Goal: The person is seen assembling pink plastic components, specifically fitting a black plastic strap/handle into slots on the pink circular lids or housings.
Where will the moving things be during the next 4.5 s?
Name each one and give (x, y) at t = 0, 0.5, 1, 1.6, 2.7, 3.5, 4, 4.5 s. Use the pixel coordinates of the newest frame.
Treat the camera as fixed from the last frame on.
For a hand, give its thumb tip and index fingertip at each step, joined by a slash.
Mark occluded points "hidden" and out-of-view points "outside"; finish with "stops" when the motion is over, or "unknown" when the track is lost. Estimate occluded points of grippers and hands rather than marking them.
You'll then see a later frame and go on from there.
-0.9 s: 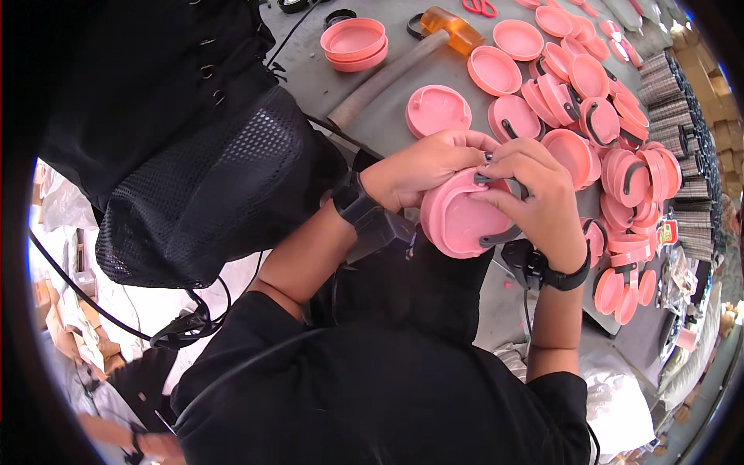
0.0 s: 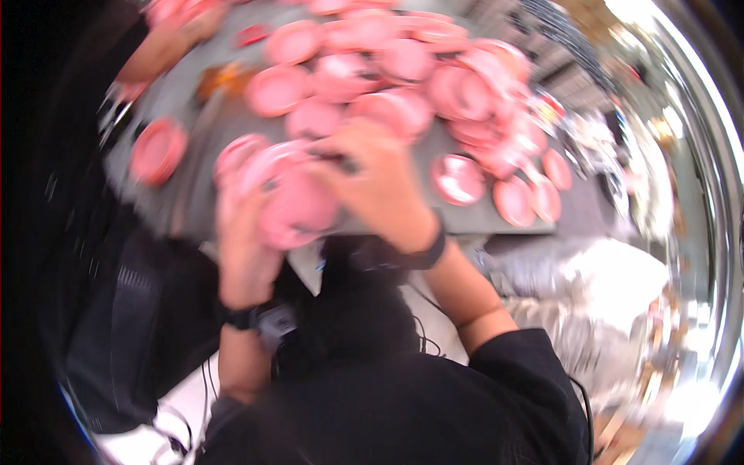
pink lid with black strap handle: (291, 195) (309, 194) (285, 207) (296, 183) (283, 197) (281, 186) (277, 180) (286, 148)
left hand: (273, 186)/(268, 141) (288, 172)/(294, 151) (278, 177)/(285, 156) (285, 176)/(289, 150) (268, 179)/(273, 152) (265, 177)/(267, 148) (266, 174)/(255, 135) (273, 145)/(269, 107)
right hand: (317, 170)/(324, 154) (329, 222)/(329, 183) (320, 243)/(314, 231) (304, 204)/(310, 198) (302, 238)/(309, 215) (307, 230)/(302, 208) (317, 173)/(312, 133) (276, 146)/(292, 99)

